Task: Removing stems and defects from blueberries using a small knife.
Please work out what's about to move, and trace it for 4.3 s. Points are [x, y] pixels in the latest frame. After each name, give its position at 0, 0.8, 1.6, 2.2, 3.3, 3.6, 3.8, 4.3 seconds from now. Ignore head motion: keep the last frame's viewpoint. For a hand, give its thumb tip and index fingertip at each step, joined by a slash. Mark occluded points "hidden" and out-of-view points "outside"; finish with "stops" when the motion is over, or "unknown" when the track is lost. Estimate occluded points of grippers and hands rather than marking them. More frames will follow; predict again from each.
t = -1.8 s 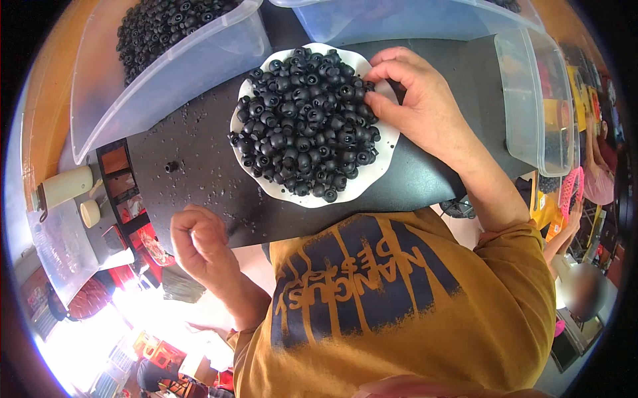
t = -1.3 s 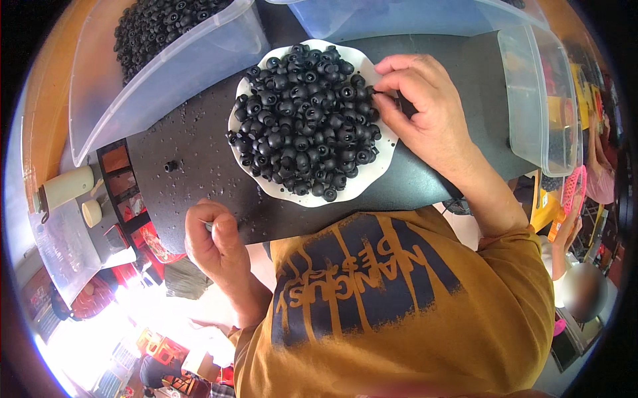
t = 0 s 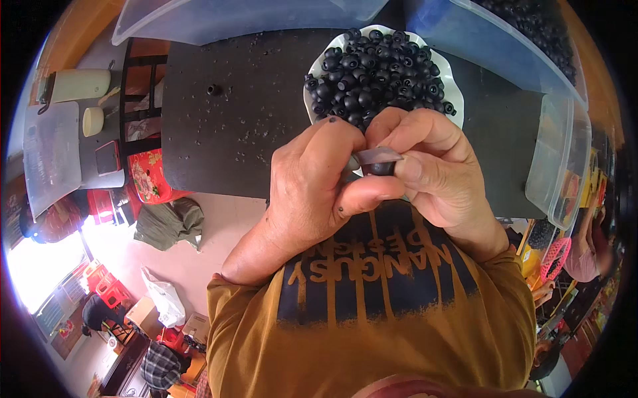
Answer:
small knife: [371, 156] [372, 163] [360, 169] [365, 176] [360, 178] [324, 185] [314, 181] [335, 167]
dark round berry: [380, 167] [379, 172] [366, 178] hidden [360, 164] outside hidden hidden
left hand: [410, 203]/[357, 156] [409, 195]/[347, 159] [400, 206]/[332, 165] [401, 202]/[334, 168] [394, 195]/[329, 163] [368, 209]/[309, 178] [351, 200]/[304, 176] [371, 181]/[321, 167]
right hand: [411, 163]/[394, 141] [398, 147]/[377, 152] [385, 150]/[360, 158] [384, 146]/[363, 156] [387, 137]/[365, 154] [421, 4]/[390, 25] [472, 4]/outside [454, 115]/[454, 103]

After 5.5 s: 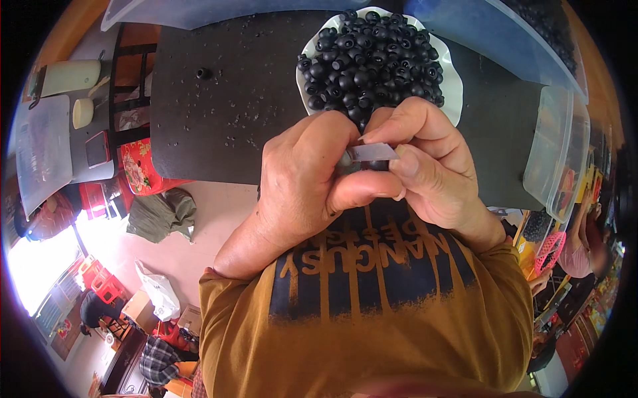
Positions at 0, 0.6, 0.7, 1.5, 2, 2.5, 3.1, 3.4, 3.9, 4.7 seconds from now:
small knife: [366, 153] [368, 157] [368, 158] [304, 148] [298, 139] [317, 144] [360, 170] [369, 164] [375, 163] [376, 171]
dark round berry: hidden hidden hidden hidden [432, 130] [423, 130] [417, 163] [395, 163] [387, 169] [379, 178]
left hand: [403, 206]/[346, 153] [403, 195]/[340, 151] [403, 194]/[338, 152] [345, 174]/[293, 155] [318, 143]/[289, 152] [336, 146]/[309, 156] [395, 201]/[348, 166] [395, 210]/[351, 165] [398, 206]/[353, 161] [399, 203]/[340, 171]
right hand: [403, 156]/[375, 139] [400, 147]/[371, 143] [399, 147]/[370, 144] [436, 51]/[418, 50] [446, 135]/[457, 124] [424, 144]/[438, 129] [411, 187]/[415, 151] [397, 186]/[387, 148] [410, 180]/[388, 147] [400, 173]/[385, 161]

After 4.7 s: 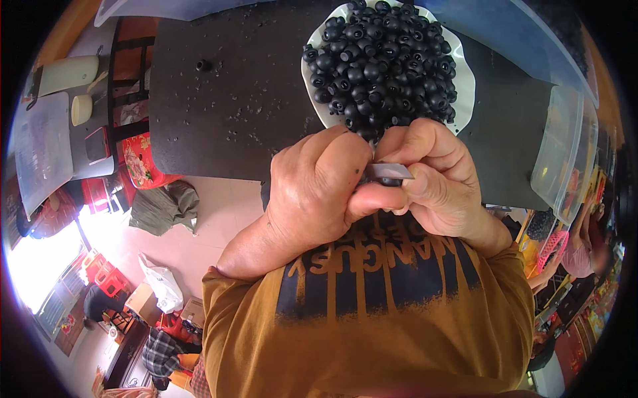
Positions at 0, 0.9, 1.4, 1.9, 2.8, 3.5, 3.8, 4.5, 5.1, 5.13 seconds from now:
small knife: [387, 171] [341, 192] [302, 131] [282, 144] [284, 138] [265, 134] [279, 140] [282, 148] [231, 156] [226, 153]
left hand: [410, 206]/[348, 170] [381, 230]/[322, 185] [329, 148]/[291, 144] [307, 143]/[279, 150] [303, 136]/[281, 145] [289, 138]/[269, 149] [291, 144]/[271, 151] [296, 149]/[276, 156] [270, 144]/[249, 154] [261, 143]/[241, 153]
right hand: [414, 176]/[398, 163] [485, 8]/outside [538, 339]/[542, 299] [542, 295]/[543, 253] [561, 328]/[572, 287] [553, 346]/[567, 303] unknown

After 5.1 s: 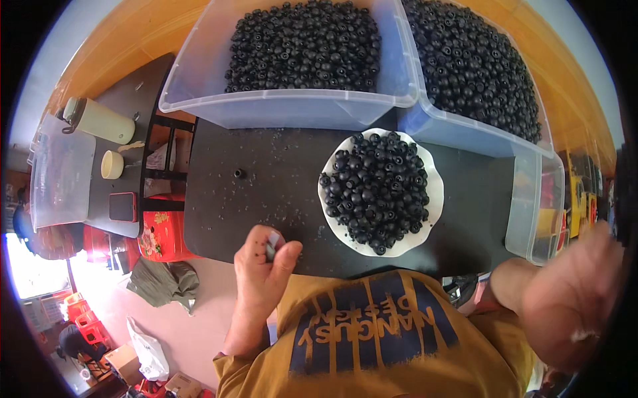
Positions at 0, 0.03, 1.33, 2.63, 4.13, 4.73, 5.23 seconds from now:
small knife: [271, 244] [269, 241] [337, 234] [371, 242] [324, 249] [327, 241] [320, 237]
dark round berry: hidden hidden [426, 210] [378, 245] hidden hidden hidden
left hand: [301, 238]/[284, 244] [296, 237]/[279, 243] [355, 240]/[339, 240] [390, 268]/[360, 240] [339, 254]/[321, 253] [337, 246]/[320, 249] [333, 244]/[318, 249]

